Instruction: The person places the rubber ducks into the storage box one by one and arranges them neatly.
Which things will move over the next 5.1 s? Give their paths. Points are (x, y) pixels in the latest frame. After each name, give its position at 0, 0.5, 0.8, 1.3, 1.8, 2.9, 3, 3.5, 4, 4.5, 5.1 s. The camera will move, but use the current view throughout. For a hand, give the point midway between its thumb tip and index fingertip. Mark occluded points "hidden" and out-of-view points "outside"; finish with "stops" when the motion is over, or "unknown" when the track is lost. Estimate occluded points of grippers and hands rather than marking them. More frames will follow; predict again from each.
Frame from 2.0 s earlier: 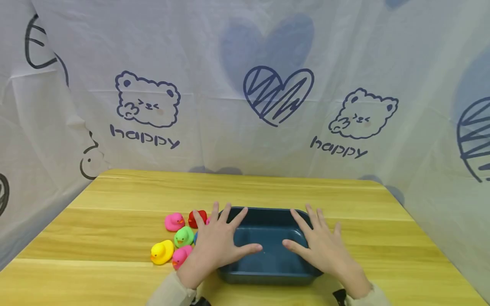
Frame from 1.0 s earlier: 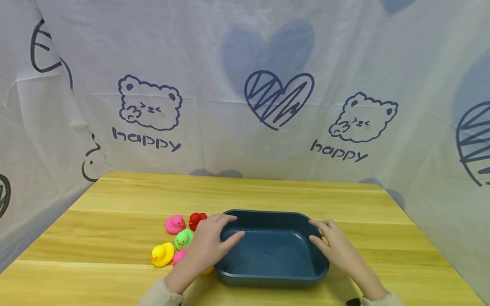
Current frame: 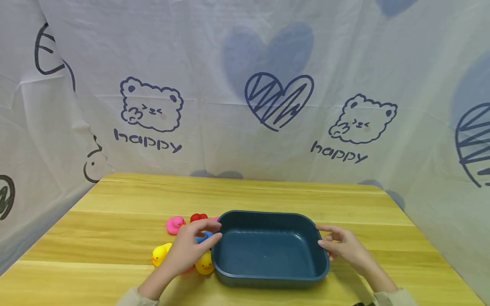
yellow rubber duck: (161, 254) (161, 254) (161, 254) (161, 254) (161, 254) (163, 254) (163, 252) (169, 238) (187, 224) (210, 220) (241, 224)
left hand: (222, 227) (206, 229) (190, 231) (172, 238) (165, 244) (165, 248) (166, 247) (171, 237) (189, 226) (210, 219) (239, 222)

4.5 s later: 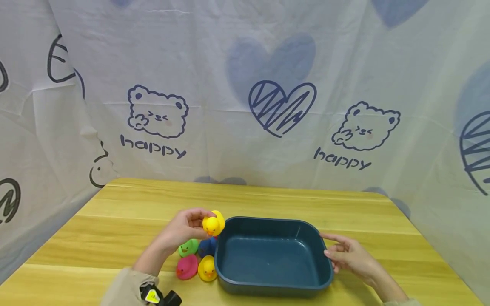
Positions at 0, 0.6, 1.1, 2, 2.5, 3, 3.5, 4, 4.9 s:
yellow rubber duck: (214, 224) (244, 229) (265, 228) (292, 234) (297, 240) (301, 248) stops
left hand: (213, 224) (242, 227) (261, 226) (285, 227) (290, 232) (292, 239) (292, 240) (293, 240) (291, 228)

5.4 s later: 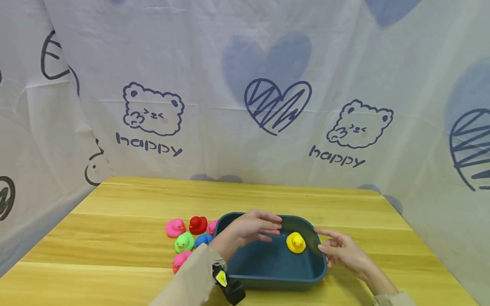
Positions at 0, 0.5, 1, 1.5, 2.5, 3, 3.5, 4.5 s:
left hand: (277, 220) (268, 220) (252, 219) (232, 218) (196, 228) (185, 241) (181, 249) (183, 255)

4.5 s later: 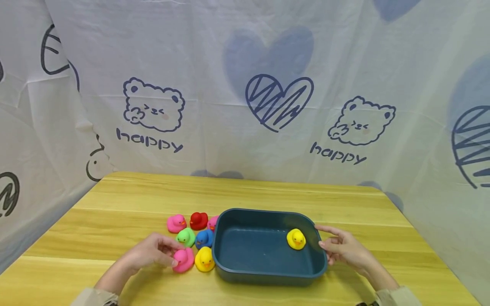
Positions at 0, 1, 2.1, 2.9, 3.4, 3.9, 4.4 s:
pink rubber duck: (183, 260) (187, 246) (220, 231) (243, 225) (255, 224) (265, 225) (271, 228)
left hand: (184, 251) (187, 242) (218, 228) (239, 222) (251, 222) (261, 222) (267, 223)

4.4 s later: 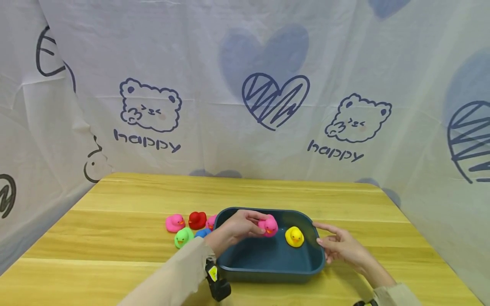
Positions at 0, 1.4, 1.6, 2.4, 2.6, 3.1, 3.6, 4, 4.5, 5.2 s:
pink rubber duck: (269, 226) (267, 236) (267, 235) (276, 237) stops
left hand: (265, 222) (262, 231) (260, 230) (258, 215) (258, 216) (258, 217) (260, 216) (256, 216) (245, 214) (228, 214)

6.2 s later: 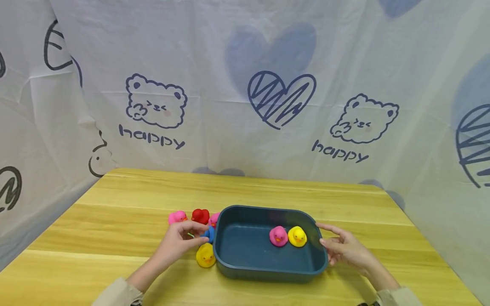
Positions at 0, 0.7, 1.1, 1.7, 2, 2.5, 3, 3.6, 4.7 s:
yellow rubber duck: (206, 256) (206, 256) (206, 256) (204, 255) (200, 250) (202, 240) (204, 230) (222, 219) (256, 211)
left hand: (210, 230) (208, 244) (209, 247) (207, 246) (203, 242) (204, 236) (208, 228) (223, 216) (252, 207)

